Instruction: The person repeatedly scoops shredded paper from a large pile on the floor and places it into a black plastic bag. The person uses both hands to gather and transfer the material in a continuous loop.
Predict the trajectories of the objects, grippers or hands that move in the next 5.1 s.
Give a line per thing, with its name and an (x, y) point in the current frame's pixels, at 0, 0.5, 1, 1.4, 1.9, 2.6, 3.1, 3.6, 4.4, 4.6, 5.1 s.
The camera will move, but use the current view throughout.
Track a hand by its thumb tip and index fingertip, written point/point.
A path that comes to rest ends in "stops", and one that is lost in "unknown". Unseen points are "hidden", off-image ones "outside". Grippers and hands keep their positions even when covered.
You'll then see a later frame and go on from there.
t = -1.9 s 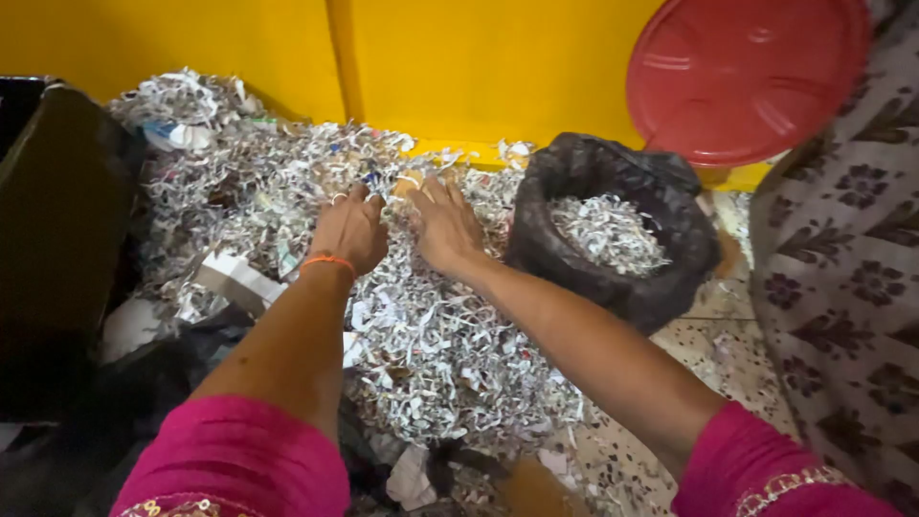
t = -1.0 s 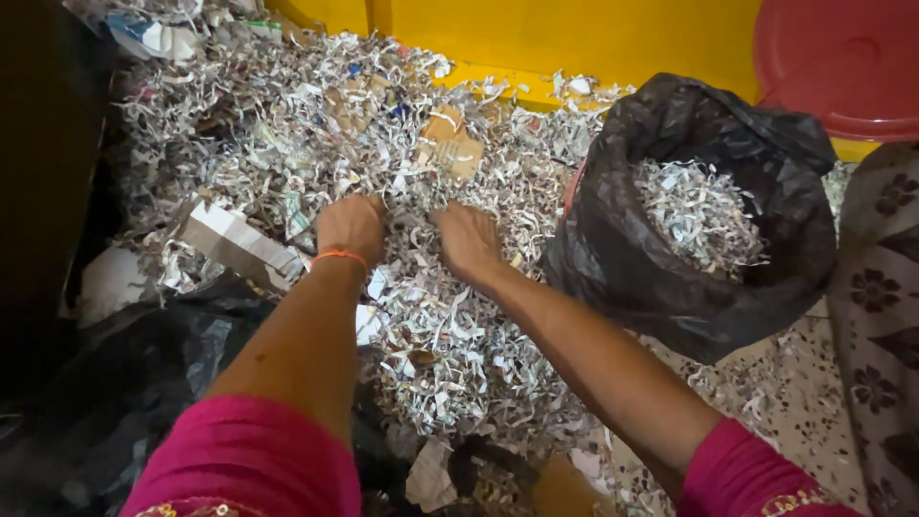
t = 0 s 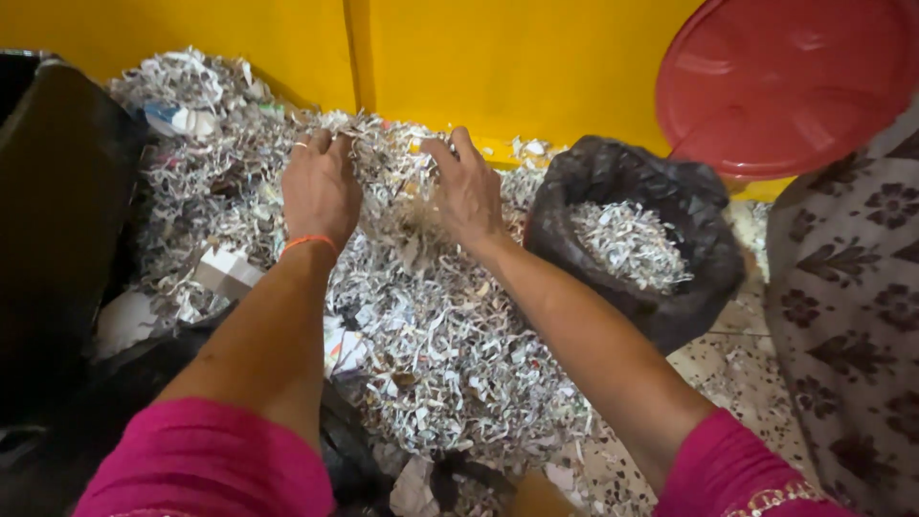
handful of shredded paper: (388, 155) (462, 8) outside (765, 67) (637, 190) (608, 229) (607, 225) hidden hidden hidden hidden
left hand: (339, 164)/(347, 146) (393, 10)/outside outside (705, 70)/(733, 47) (617, 261)/(633, 202) (572, 274)/(574, 257) (582, 262)/(578, 250) (606, 225)/(605, 177) (397, 239)/(372, 190) (372, 264)/(356, 222) (372, 289)/(378, 275)
right hand: (448, 173)/(424, 148) (546, 41)/outside outside (848, 89)/(856, 33) (633, 244)/(646, 187) (589, 279)/(588, 240) (587, 265)/(587, 224) (614, 226)/(630, 185) (435, 245)/(428, 202) (414, 266)/(398, 224) (431, 279)/(387, 269)

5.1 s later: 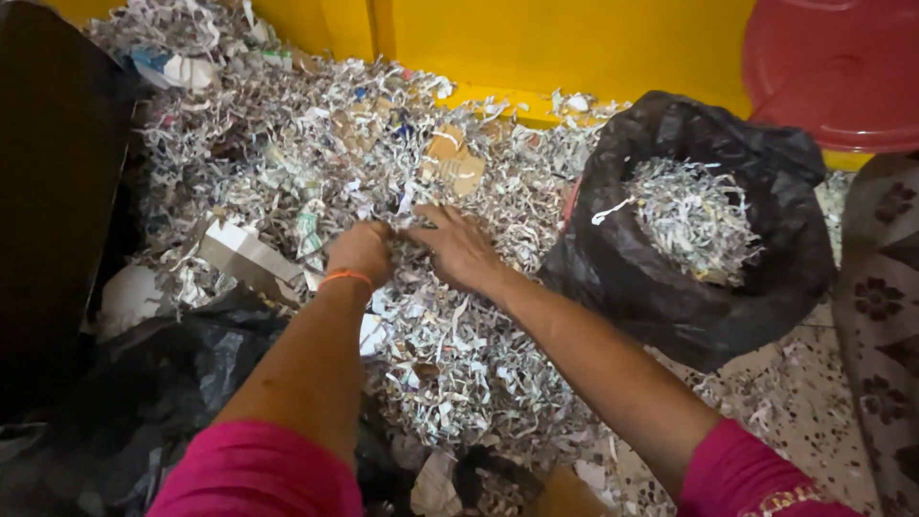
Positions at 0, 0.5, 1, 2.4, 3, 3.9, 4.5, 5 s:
handful of shredded paper: hidden hidden (391, 210) outside outside (702, 175) (663, 197) (649, 201)
left hand: (386, 256)/(393, 240) (367, 261)/(361, 225) (359, 227)/(363, 216) outside outside (649, 213)/(654, 149) (627, 242)/(624, 230) (629, 237)/(617, 223)
right hand: (454, 246)/(405, 234) (419, 247)/(423, 223) (441, 213)/(418, 196) outside outside (715, 209)/(738, 162) (644, 278)/(633, 211) (626, 253)/(623, 201)

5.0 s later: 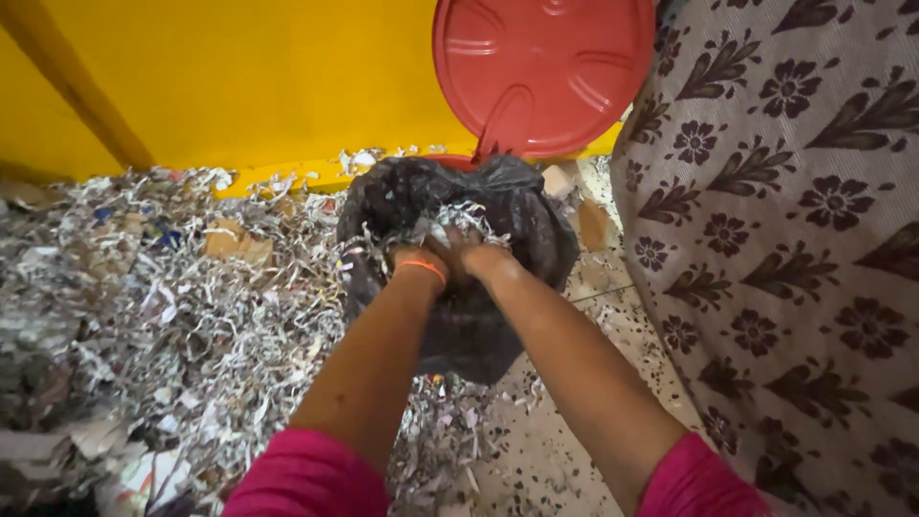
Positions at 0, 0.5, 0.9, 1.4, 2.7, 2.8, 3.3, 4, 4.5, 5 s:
handful of shredded paper: hidden hidden hidden hidden (138, 270) (121, 250) (11, 49) outside (458, 101) (447, 200)
left hand: (444, 263)/(434, 252) (422, 259)/(418, 211) (331, 232)/(301, 169) (174, 297)/(123, 243) (81, 308)/(74, 277) (53, 285)/(48, 257) outside outside (405, 127)/(416, 107) (438, 256)/(433, 212)
right hand: (448, 277)/(431, 232) (432, 258)/(442, 197) (360, 228)/(364, 175) (234, 276)/(219, 223) (235, 272)/(191, 261) (218, 257)/(174, 241) (122, 24)/outside outside (523, 104)/(502, 58) (445, 243)/(449, 197)

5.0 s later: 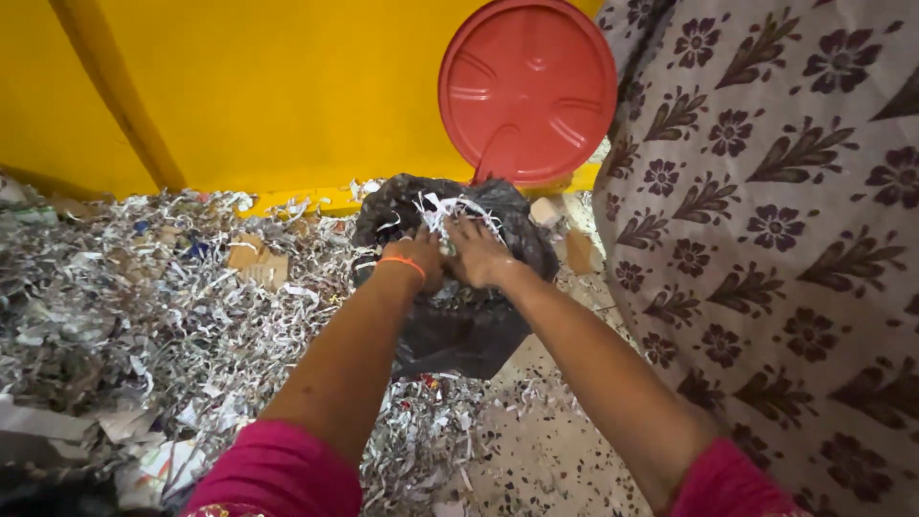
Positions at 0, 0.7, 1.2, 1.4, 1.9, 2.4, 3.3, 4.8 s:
handful of shredded paper: (448, 220) (451, 245) (445, 224) hidden hidden hidden hidden hidden
handful of shredded paper: hidden hidden hidden hidden hidden hidden (244, 341) (191, 55)
left hand: (440, 267)/(436, 230) (437, 285)/(433, 277) (432, 272)/(428, 248) (425, 265)/(421, 219) (337, 245)/(315, 197) (229, 292)/(199, 243) (223, 368)/(223, 360) (122, 81)/(107, 53)
right hand: (446, 257)/(449, 218) (448, 287)/(431, 255) (447, 263)/(446, 234) (431, 242)/(440, 214) (348, 235)/(350, 197) (251, 284)/(242, 247) (279, 338)/(254, 324) (274, 73)/(238, 23)

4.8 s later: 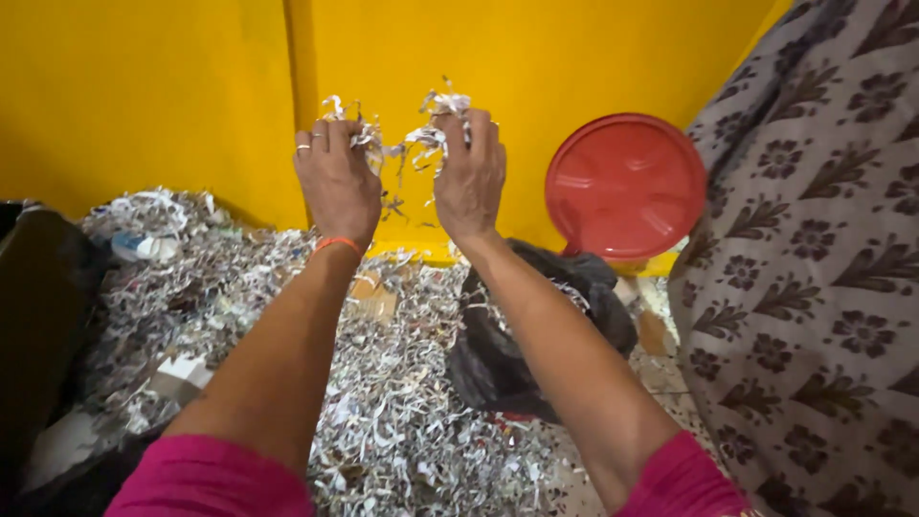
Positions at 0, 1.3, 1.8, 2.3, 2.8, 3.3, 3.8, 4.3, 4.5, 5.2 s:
handful of shredded paper: (405, 136) (544, 299) (546, 305) (538, 311) (554, 293) hidden hidden hidden hidden hidden
left hand: (357, 148)/(356, 131) (546, 319)/(537, 282) (525, 341)/(524, 329) (521, 343)/(516, 338) (529, 325)/(528, 305) (498, 300)/(491, 257) (416, 278)/(402, 243) (334, 307)/(321, 272) (326, 324)/(315, 294) (346, 383)/(352, 364)
right hand: (453, 152)/(442, 120) (554, 313)/(551, 280) (541, 359)/(523, 324) (533, 364)/(534, 316) (534, 345)/(533, 306) (519, 293)/(523, 258) (435, 282)/(436, 250) (365, 309)/(361, 280) (361, 320)/(352, 297) (389, 347)/(373, 341)

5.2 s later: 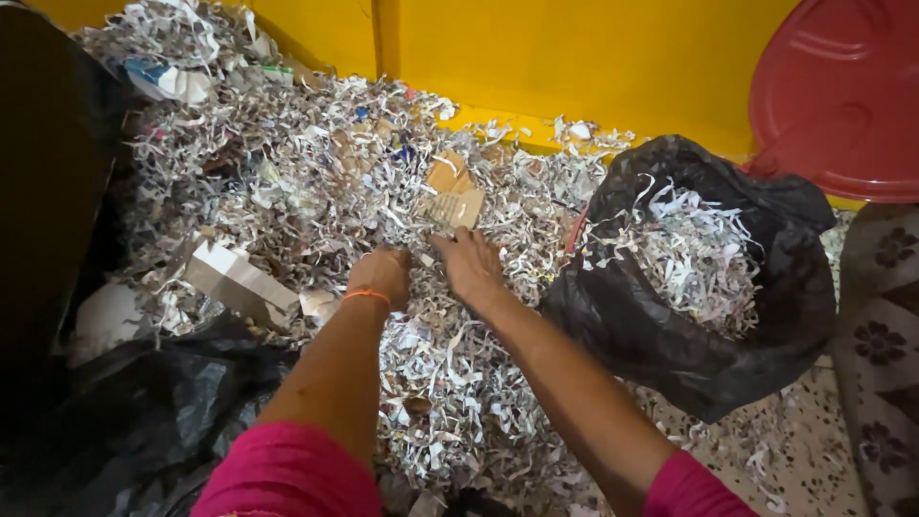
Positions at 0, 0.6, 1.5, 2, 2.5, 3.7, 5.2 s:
handful of shredded paper: (419, 261) (411, 228) (498, 16) outside outside (657, 236) hidden
left hand: (399, 290)/(408, 267) (364, 238)/(368, 230) outside unknown
right hand: (455, 255)/(435, 242) (467, 228)/(446, 217) (614, 23)/outside unknown

